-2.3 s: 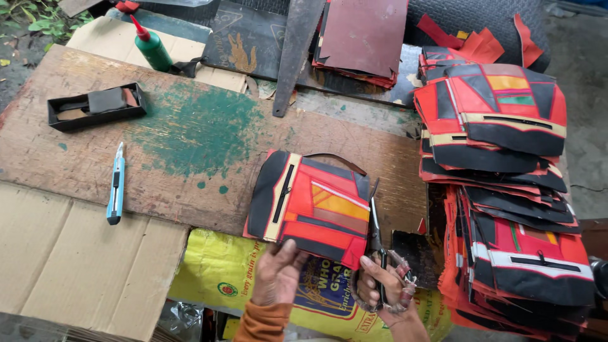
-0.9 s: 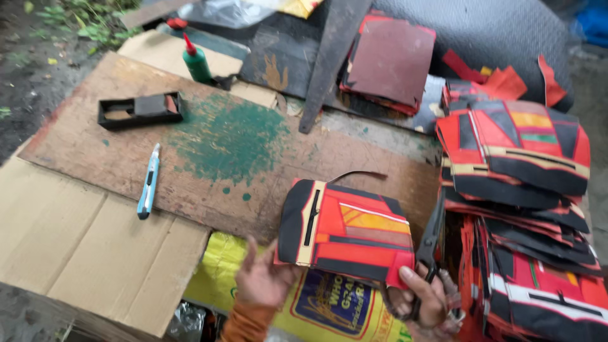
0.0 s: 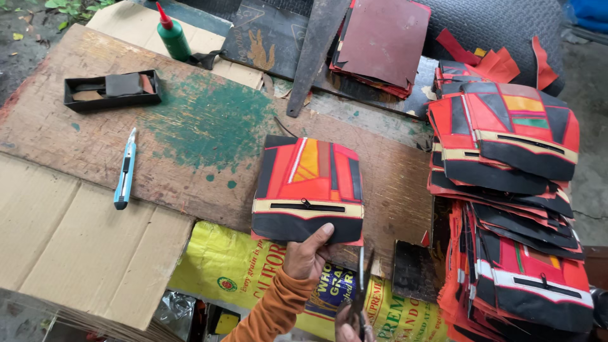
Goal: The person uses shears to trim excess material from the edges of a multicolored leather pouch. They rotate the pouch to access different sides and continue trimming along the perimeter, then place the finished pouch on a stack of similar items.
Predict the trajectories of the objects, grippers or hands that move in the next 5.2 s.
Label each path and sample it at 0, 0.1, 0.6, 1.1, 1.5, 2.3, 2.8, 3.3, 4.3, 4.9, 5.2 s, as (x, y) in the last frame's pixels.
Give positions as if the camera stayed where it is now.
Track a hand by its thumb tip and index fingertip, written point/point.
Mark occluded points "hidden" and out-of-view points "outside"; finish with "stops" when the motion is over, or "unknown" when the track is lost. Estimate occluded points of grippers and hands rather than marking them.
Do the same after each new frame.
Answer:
multicolored patchwork leather pouch: (309, 190) (311, 192) (307, 187) (316, 187) (316, 175) (315, 179) (317, 180) (318, 181) (320, 187) (315, 187) (321, 200)
large metal shears: (360, 293) (349, 292) (371, 263) (386, 223) (386, 261) (361, 262) (363, 263) (364, 264) (364, 281) (367, 287) (370, 285)
left hand: (327, 229)/(327, 213) (330, 230)/(330, 214) (322, 225)/(321, 206) (325, 225)/(331, 208) (333, 212)/(333, 195) (331, 216)/(333, 200) (333, 215)/(335, 202) (335, 217)/(337, 202) (233, 206)/(280, 191) (291, 222)/(301, 202) (291, 232)/(303, 205)
right hand: (346, 304)/(345, 299) (330, 316)/(329, 306) (356, 275)/(348, 285) (369, 231)/(365, 239) (366, 269)/(361, 274) (349, 281)/(344, 284) (349, 283)/(347, 290) (348, 282)/(347, 290) (355, 301)/(350, 305) (355, 306)/(357, 298) (355, 305)/(356, 308)

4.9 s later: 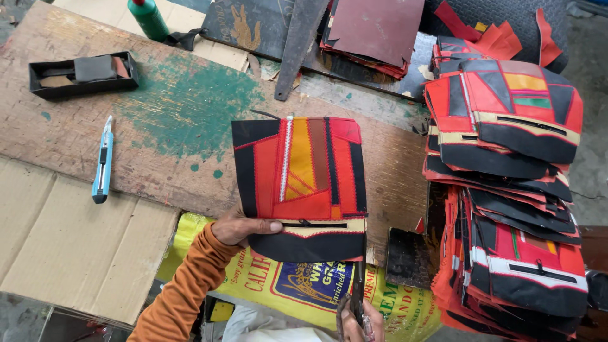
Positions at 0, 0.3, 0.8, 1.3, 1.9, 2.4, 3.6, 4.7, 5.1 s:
multicolored patchwork leather pouch: (301, 188) (307, 202) (308, 202) (308, 200) (307, 200) (307, 201) (302, 208) (302, 218) (302, 226)
large metal shears: (358, 287) (361, 286) (364, 288) (365, 286) (364, 286) (364, 288) (359, 290) (358, 299) (356, 308)
left hand: (276, 226)/(287, 204) (277, 237)/(289, 207) (277, 239)/(290, 213) (279, 236)/(290, 208) (279, 237)/(292, 210) (274, 238)/(289, 207) (270, 230)/(281, 218) (267, 213)/(282, 202) (269, 245)/(282, 216)
right hand: (346, 307)/(348, 298) (346, 308)/(347, 310) (351, 309)/(350, 307) (353, 309)/(351, 308) (352, 305)/(349, 306) (353, 310)/(351, 313) (347, 306)/(346, 310) (349, 308)/(347, 313) (344, 315)/(342, 317)

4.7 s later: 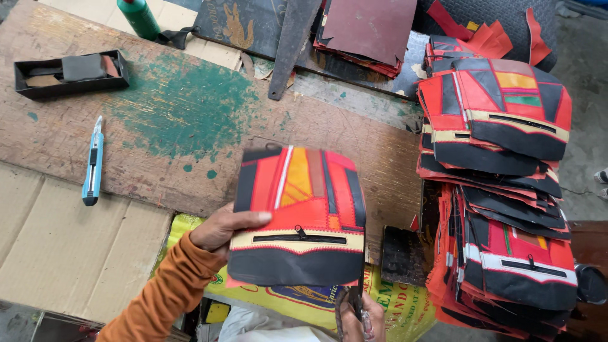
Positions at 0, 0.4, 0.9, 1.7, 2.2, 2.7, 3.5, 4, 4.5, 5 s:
multicolored patchwork leather pouch: (298, 216) (298, 223) (296, 232) (297, 232) (297, 232) (296, 236) (302, 248) (303, 249) (302, 249) (305, 256)
large metal shears: (355, 295) (354, 305) (362, 296) (362, 300) (362, 307) (359, 306) (364, 299) (363, 307) (363, 309) hidden
left hand: (263, 211)/(278, 200) (265, 243)/(279, 214) (264, 252)/(280, 227) (266, 250)/(279, 218) (266, 252)/(280, 219) (266, 248)/(278, 218) (270, 258)/(284, 230) (273, 261)/(287, 232) (272, 260)/(286, 232) (270, 266)/(289, 232)
right hand: (346, 305)/(345, 310) (341, 312)/(340, 314) (345, 305)/(336, 289) (347, 309)/(337, 292) (344, 304)/(337, 293) (339, 300)/(335, 292) (345, 313)/(340, 290) stops

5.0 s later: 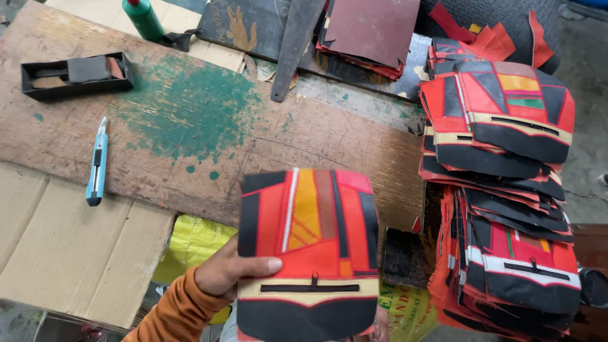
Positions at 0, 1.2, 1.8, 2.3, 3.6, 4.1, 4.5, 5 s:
multicolored patchwork leather pouch: (308, 255) (302, 264) (304, 261) (294, 258) (265, 230) (274, 216) (288, 233) (290, 257)
large metal shears: hidden (368, 319) (368, 326) (365, 281) (351, 231) (398, 260) (349, 302) (353, 292)
left hand: (273, 264)/(293, 230) (271, 273)/(285, 246) (265, 252)/(277, 228) (262, 252)/(273, 234) (232, 238)/(240, 211) (241, 222)/(249, 197) (256, 236)/(265, 207) (258, 260)/(268, 236)
right hand: (347, 301)/(346, 291) (343, 306)/(348, 294) (339, 305)/(348, 292) (330, 302)/(342, 288) (363, 262)/(375, 239) (360, 274)/(360, 263) (328, 267)/(326, 261) (344, 271)/(336, 269)

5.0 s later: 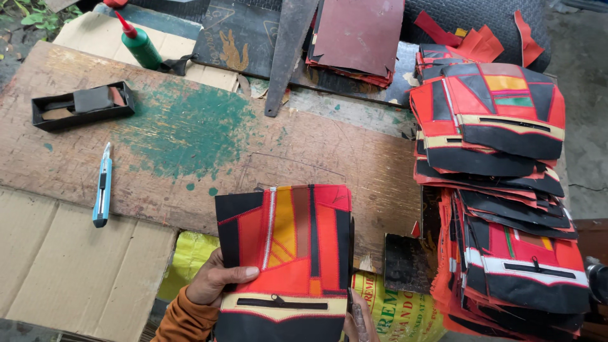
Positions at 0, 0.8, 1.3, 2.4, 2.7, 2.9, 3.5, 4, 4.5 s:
multicolored patchwork leather pouch: (284, 266) (292, 272) (295, 273) (287, 224) (298, 217) (290, 224) (282, 195) (283, 200) (286, 201)
large metal shears: (353, 299) (360, 302) (363, 300) (394, 227) (387, 241) (382, 243) (357, 290) (352, 278) (356, 278)
left hand: (252, 271)/(262, 246) (259, 276)/(269, 252) (262, 277)/(274, 253) (263, 214)/(282, 178) (310, 324)/(319, 291) (305, 292)/(310, 258) (315, 229)/(313, 208) (313, 233)/(314, 211) (316, 234)/(316, 214)
right hand: (343, 279)/(336, 277) (339, 290)/(333, 280) (348, 275)/(334, 272) (373, 242)/(376, 256) (363, 240)/(368, 256) (354, 257)/(359, 268) (343, 319)/(336, 320) (341, 302)/(337, 303) (341, 300)/(340, 304)

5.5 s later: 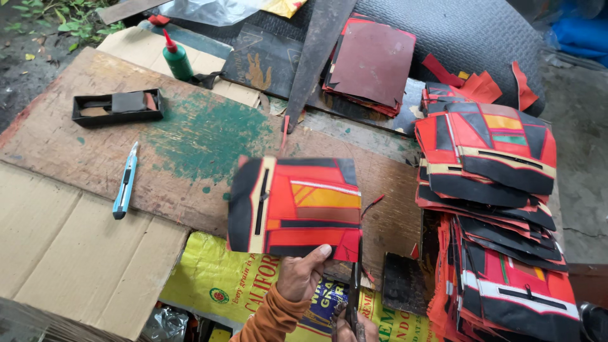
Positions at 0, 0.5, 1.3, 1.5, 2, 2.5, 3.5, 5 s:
multicolored patchwork leather pouch: (295, 208) (279, 196) (293, 213) (295, 215) (288, 228) (291, 229) (294, 241) (289, 247)
large metal shears: (354, 285) (342, 297) (348, 293) (350, 293) (354, 291) (352, 301) (358, 316) (362, 276)
left hand: (326, 248)/(324, 233) (312, 249)/(317, 242) (317, 265)/(317, 259) (320, 267)/(321, 260) (313, 278)/(319, 275) (313, 282)/(320, 282) (299, 284)/(299, 259) (245, 233)/(258, 240)
right hand: (341, 310)/(333, 314) (331, 328)/(327, 326) (332, 319)/(327, 317) (338, 324)/(339, 313) (339, 322)/(337, 312) (342, 317)/(333, 310) (342, 330)/(345, 310) (337, 298)/(336, 301)

